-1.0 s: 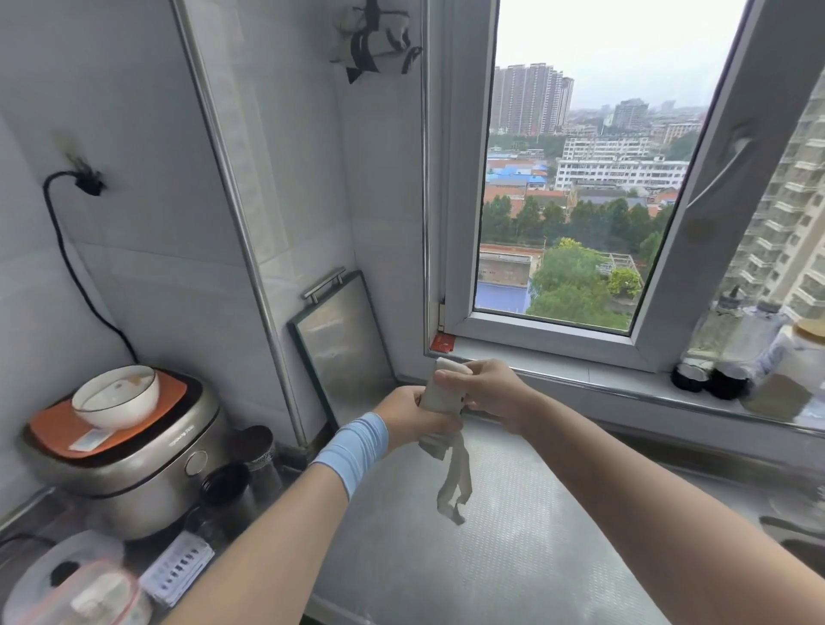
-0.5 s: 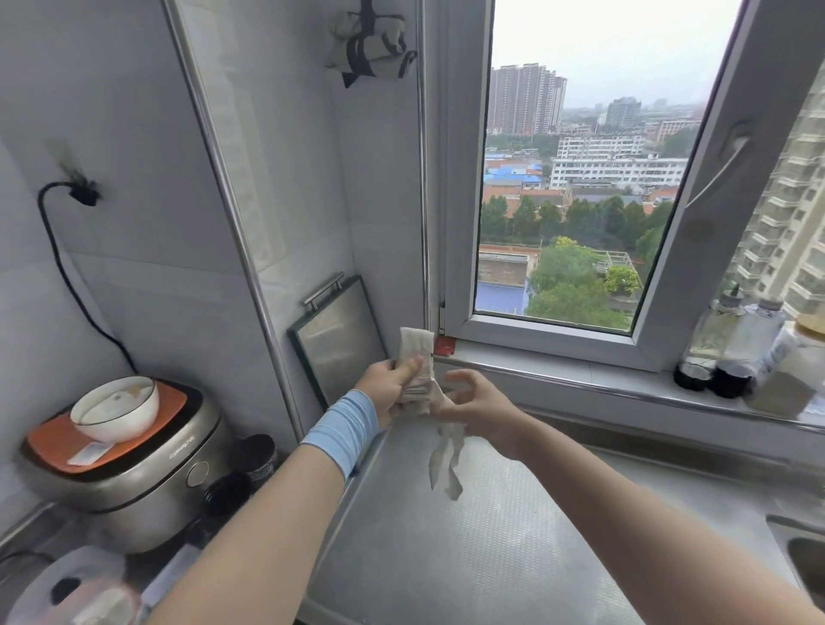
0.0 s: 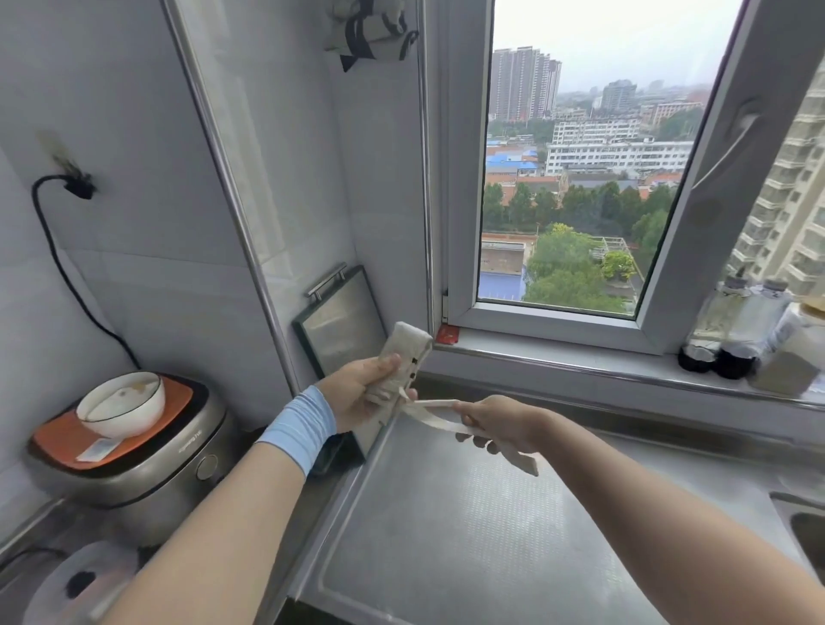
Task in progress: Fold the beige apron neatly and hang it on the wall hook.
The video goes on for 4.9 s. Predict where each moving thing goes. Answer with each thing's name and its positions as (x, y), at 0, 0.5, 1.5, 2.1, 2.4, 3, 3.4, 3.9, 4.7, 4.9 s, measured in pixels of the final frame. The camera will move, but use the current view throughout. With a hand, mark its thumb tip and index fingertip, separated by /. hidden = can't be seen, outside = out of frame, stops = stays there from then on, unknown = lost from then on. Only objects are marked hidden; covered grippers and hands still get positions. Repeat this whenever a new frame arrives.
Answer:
beige apron: (398, 367) (415, 476) (451, 478) (447, 510) (443, 509) (445, 511) (444, 511) (438, 515) (441, 468) (441, 459)
left hand: (405, 360)/(415, 372) (432, 481)/(417, 470) (446, 495)/(451, 490) (433, 509)/(450, 489) (437, 509)/(443, 509) (444, 503)/(448, 496) (439, 501)/(440, 503) (438, 502)/(432, 486) (442, 454)/(445, 453) (428, 443)/(436, 437)
right hand: (457, 409)/(468, 430) (453, 378)/(459, 386) (457, 458)/(455, 462) (462, 513)/(455, 518) (441, 500)/(444, 510) (449, 495)/(446, 503) (452, 495)/(452, 495) (444, 491)/(447, 499) (444, 425)/(444, 434) (442, 412)/(441, 426)

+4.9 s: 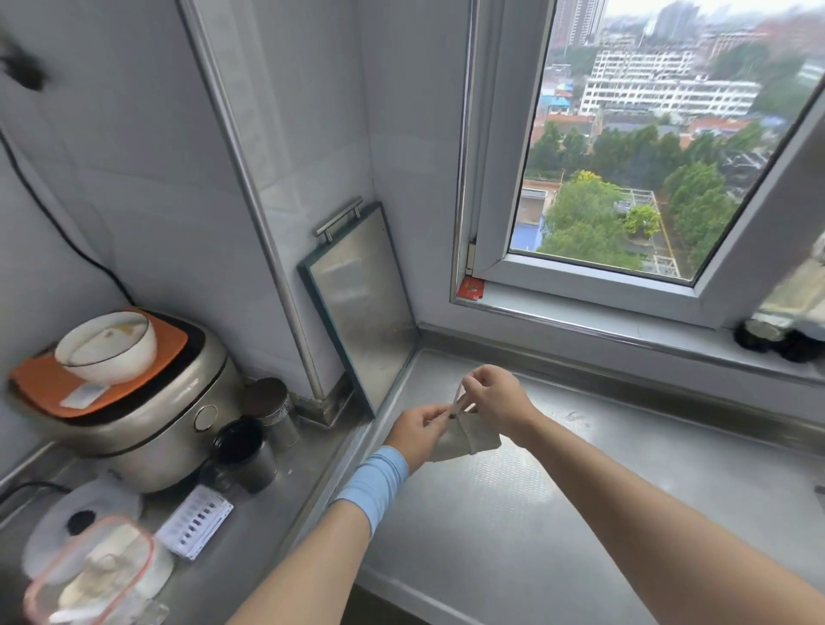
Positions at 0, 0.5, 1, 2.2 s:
beige apron: (463, 434) (450, 399) (451, 217) outside
left hand: (448, 416)/(458, 408) (448, 347)/(446, 373) (427, 150)/(426, 173) outside
right hand: (467, 383)/(465, 397) (442, 331)/(441, 343) (446, 146)/(442, 163) outside

